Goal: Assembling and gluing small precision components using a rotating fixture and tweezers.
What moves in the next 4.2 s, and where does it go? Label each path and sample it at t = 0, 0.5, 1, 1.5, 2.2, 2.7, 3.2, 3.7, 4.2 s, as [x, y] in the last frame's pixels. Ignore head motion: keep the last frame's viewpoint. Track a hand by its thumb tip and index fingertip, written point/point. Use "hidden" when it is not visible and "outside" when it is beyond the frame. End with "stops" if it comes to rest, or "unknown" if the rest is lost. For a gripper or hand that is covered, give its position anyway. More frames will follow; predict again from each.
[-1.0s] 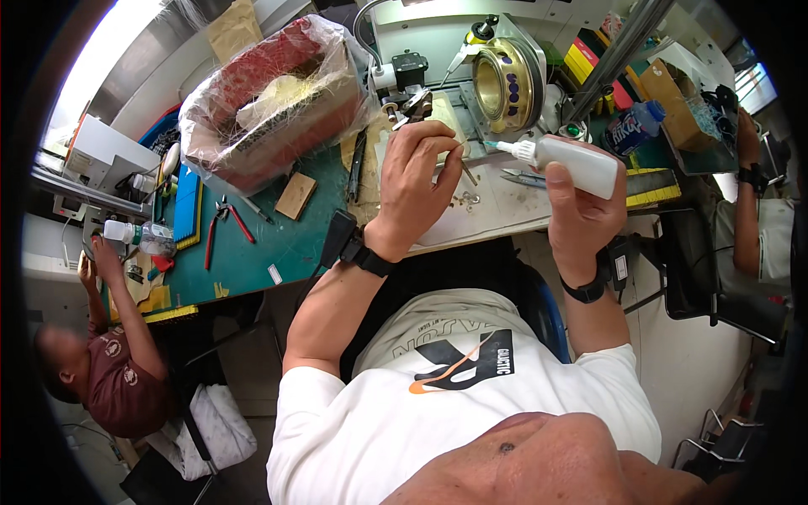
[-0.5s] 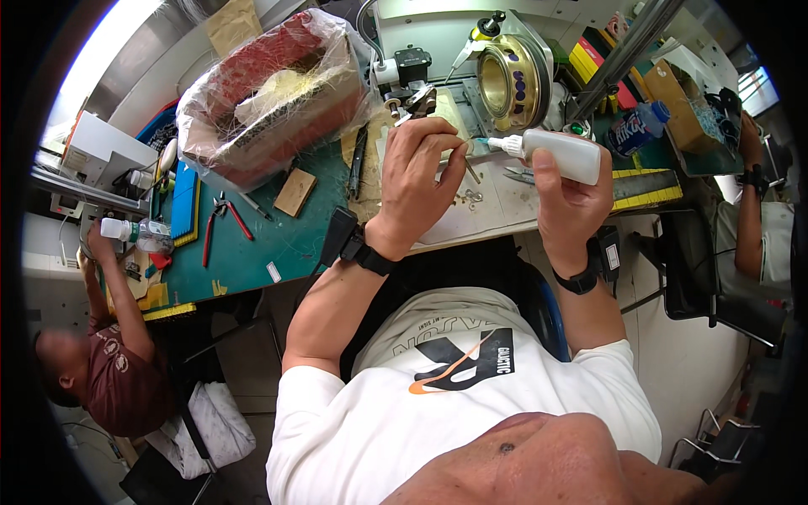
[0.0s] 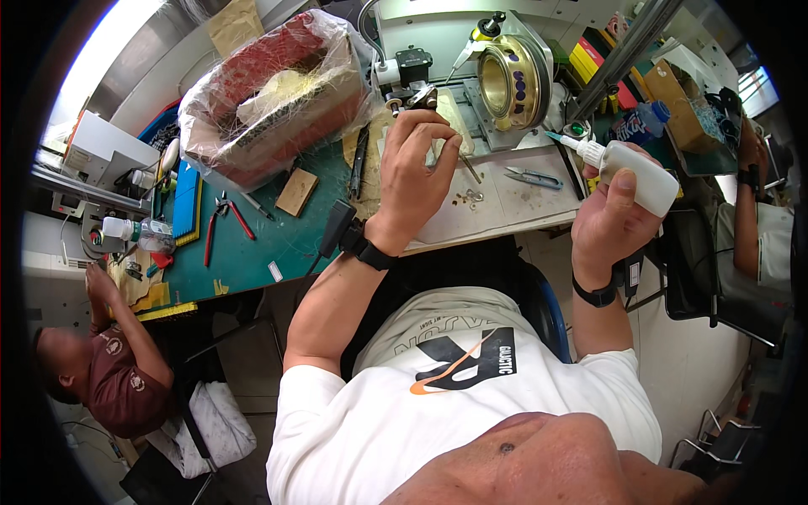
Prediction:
white glue bottle: [633, 175] [548, 176] [472, 182] stops
yellow-green lighter: hidden hidden hidden [635, 153] [573, 192] [533, 211] [533, 210] [615, 182] [644, 156]
right hand: [622, 174]/[635, 153] [518, 185]/[512, 158] [502, 166]/[516, 149] [632, 152]/[637, 145] [569, 191]/[573, 190] [520, 207]/[539, 200] [519, 208]/[542, 197] [610, 184]/[617, 176] [650, 160]/[656, 148]

